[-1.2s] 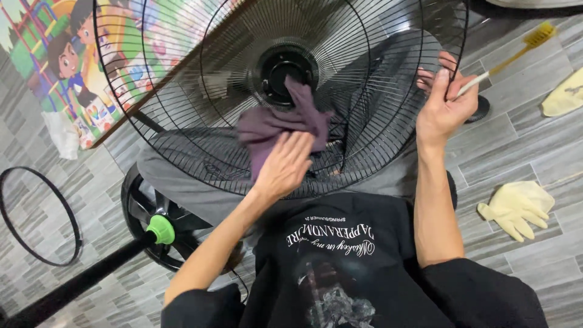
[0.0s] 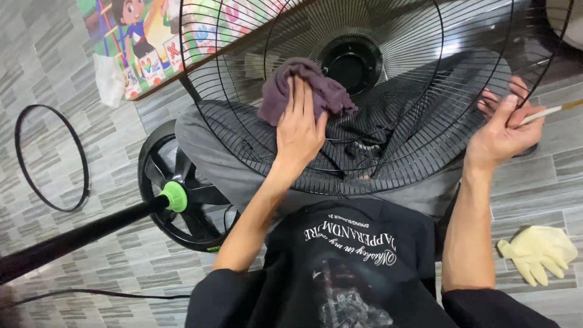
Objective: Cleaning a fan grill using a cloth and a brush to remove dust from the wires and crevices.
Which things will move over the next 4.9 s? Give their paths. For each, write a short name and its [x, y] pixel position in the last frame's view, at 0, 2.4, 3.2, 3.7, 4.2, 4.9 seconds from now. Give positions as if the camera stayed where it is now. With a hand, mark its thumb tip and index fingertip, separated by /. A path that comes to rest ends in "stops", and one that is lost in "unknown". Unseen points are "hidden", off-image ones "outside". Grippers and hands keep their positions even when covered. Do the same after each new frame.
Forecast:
black wire fan grill: [350, 64] [357, 52] [347, 67] [351, 70] [342, 66] [341, 71]
purple cloth: [305, 89] [394, 23] [329, 130] [386, 112] [389, 82] [399, 130]
yellow brush with white handle: [558, 108] [582, 108] [574, 99] [578, 107] stops
left hand: [325, 114]/[305, 84] [413, 71]/[409, 31] [354, 151]/[355, 146] [402, 137]/[406, 114] [421, 93]/[410, 74] [426, 146]/[421, 136]
right hand: [512, 95]/[515, 115] [528, 93]/[516, 124] [519, 95]/[510, 119] [524, 93]/[515, 122] [519, 91]/[509, 119] [504, 95]/[511, 117]

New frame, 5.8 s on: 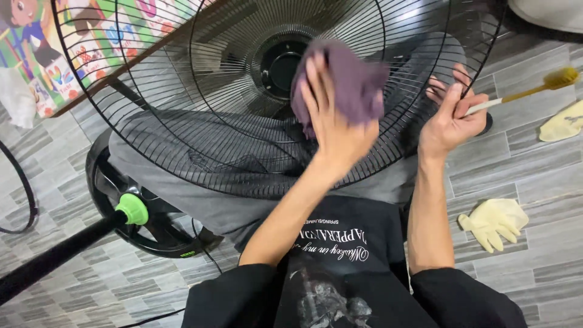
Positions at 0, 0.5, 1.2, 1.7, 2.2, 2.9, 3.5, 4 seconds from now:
purple cloth: [342, 85] [356, 126] [327, 86] [320, 131] [333, 140] [333, 133] [348, 134] [339, 146]
yellow brush with white handle: [519, 95] [513, 92] [516, 93] [334, 94] [356, 107] [544, 44] [541, 65] [487, 89]
left hand: [375, 102]/[339, 65] [368, 143]/[368, 117] [342, 108]/[328, 80] [351, 165]/[353, 154] [349, 167]/[358, 141] [356, 161]/[344, 122] [360, 163]/[365, 115] [339, 174]/[339, 139]
right hand: [456, 86]/[459, 110] [460, 84]/[452, 105] [466, 84]/[458, 113] [341, 114]/[356, 130] [379, 119]/[402, 129] [463, 71]/[477, 75] [466, 72]/[483, 74] [463, 110]/[460, 111]

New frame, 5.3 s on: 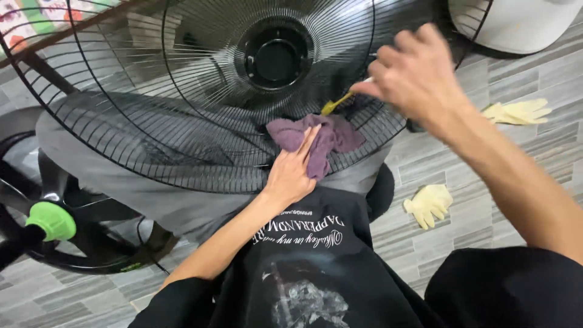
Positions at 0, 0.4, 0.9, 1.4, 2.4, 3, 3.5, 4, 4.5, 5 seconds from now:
black wire fan grill: [275, 56] [272, 57] [270, 58] [275, 54] [281, 38] [284, 42] [290, 35] [301, 30] [292, 41] [300, 38]
purple cloth: [316, 138] [317, 140] [292, 144] [314, 137] [370, 35] [284, 137] [210, 104] outside [301, 132] [211, 139]
yellow brush with white handle: [346, 97] [389, 68] [389, 102] [388, 67] outside outside outside outside hidden hidden
left hand: [318, 170]/[325, 137] [324, 161]/[320, 142] [280, 153]/[289, 149] [331, 161]/[330, 143] [389, 64]/[385, 54] [283, 165]/[282, 160] [230, 114]/[218, 92] [368, 10]/outside [322, 155]/[315, 145] [233, 152]/[233, 145]
right hand: [361, 72]/[394, 63] [394, 58]/[443, 61] [395, 89]/[439, 88] [392, 63]/[426, 56] [467, 3]/[494, 4] [458, 10]/[494, 2] [474, 1]/[504, 5] [479, 15]/[511, 19] [467, 13]/[467, 23] [463, 63]/[474, 48]

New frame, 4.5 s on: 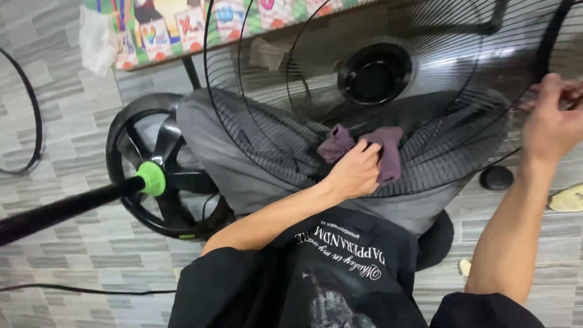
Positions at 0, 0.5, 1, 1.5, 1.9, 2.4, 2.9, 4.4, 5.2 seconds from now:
black wire fan grill: [375, 73] [384, 71] [379, 70] [382, 76] [383, 78] [390, 74] [390, 74] [369, 66] [379, 64]
purple cloth: [364, 149] [294, 131] [316, 145] [319, 148] [320, 150] [331, 161] [333, 162] [311, 136] [316, 145]
yellow brush with white handle: hidden hidden hidden [392, 117] [404, 125] [350, 130] [335, 125] [344, 101] [311, 105]
left hand: [378, 173]/[374, 164] [307, 146]/[309, 140] [335, 165]/[334, 152] [334, 172]/[336, 155] [334, 173]/[336, 156] [345, 186]/[343, 170] [346, 187]/[344, 172] [329, 154]/[328, 139] [336, 168]/[334, 156]
right hand: [555, 76]/[554, 86] [542, 121]/[556, 108] [569, 131]/[552, 150] [408, 120]/[419, 125] [415, 130]/[431, 146] [361, 133]/[389, 141] [348, 128]/[375, 136] [349, 116]/[364, 131] [320, 115]/[340, 134]

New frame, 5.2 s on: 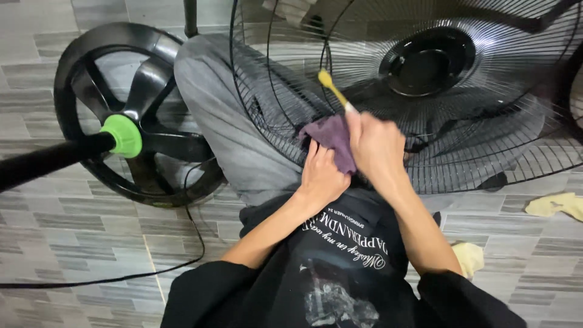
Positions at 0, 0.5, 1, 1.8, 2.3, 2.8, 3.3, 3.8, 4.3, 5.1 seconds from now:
black wire fan grill: [428, 64] [427, 71] [423, 71] [421, 74] [430, 72] [422, 65] [432, 70] [420, 69] [415, 72] [416, 82]
purple cloth: [330, 138] [330, 144] [331, 144] [334, 148] [331, 144] [288, 90] [302, 93] [301, 88] [300, 89] [295, 94]
yellow brush with white handle: [338, 94] [339, 100] [337, 96] [342, 68] [367, 99] [344, 98] [374, 46] [413, 23] [409, 14] [466, 1]
left hand: [347, 169]/[348, 155] [347, 167]/[349, 159] [346, 168]/[350, 156] [347, 173]/[352, 154] [342, 154]/[344, 137] [290, 116]/[295, 96] [311, 105]/[323, 88] [309, 102]/[320, 92] [305, 103]/[320, 86] [312, 108]/[321, 105]
right hand: [348, 110]/[362, 134] [347, 120]/[360, 144] [348, 111]/[364, 133] [350, 94]/[363, 118] [372, 126]/[376, 163] [359, 119]/[372, 145] [383, 76]/[403, 100] [409, 57]/[431, 81] [411, 52]/[429, 75] [494, 13]/[527, 61]

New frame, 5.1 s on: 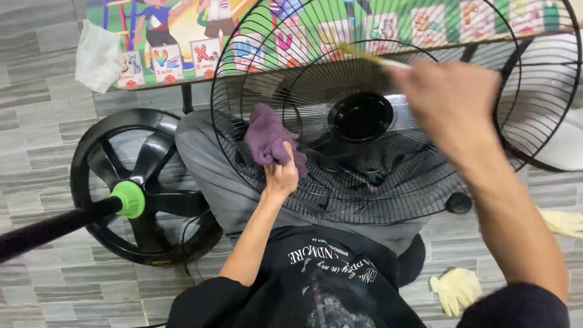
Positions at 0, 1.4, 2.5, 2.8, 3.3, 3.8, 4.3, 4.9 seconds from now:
black wire fan grill: [363, 115] [362, 118] [389, 107] [397, 114] [358, 110] [361, 124] [364, 123] [368, 116]
purple cloth: [271, 138] [274, 139] [426, 109] [373, 152] [338, 182] [334, 191] [335, 190] [319, 197]
yellow brush with white handle: [373, 58] [449, 84] outside outside [436, 168] [439, 179] [445, 175] [383, 175]
left hand: [287, 147]/[294, 144] [290, 148]/[296, 145] [426, 136]/[428, 134] [368, 185]/[377, 183] [353, 219]/[358, 210] [350, 224]/[359, 209] [349, 223]/[359, 210] [336, 227]/[338, 217]
right hand: [393, 63]/[426, 89] [463, 108]/[486, 132] [539, 167]/[550, 188] [541, 165]/[553, 187] [453, 178]/[472, 202] [454, 178]/[486, 204] [453, 172]/[493, 189] [398, 175]/[426, 180]

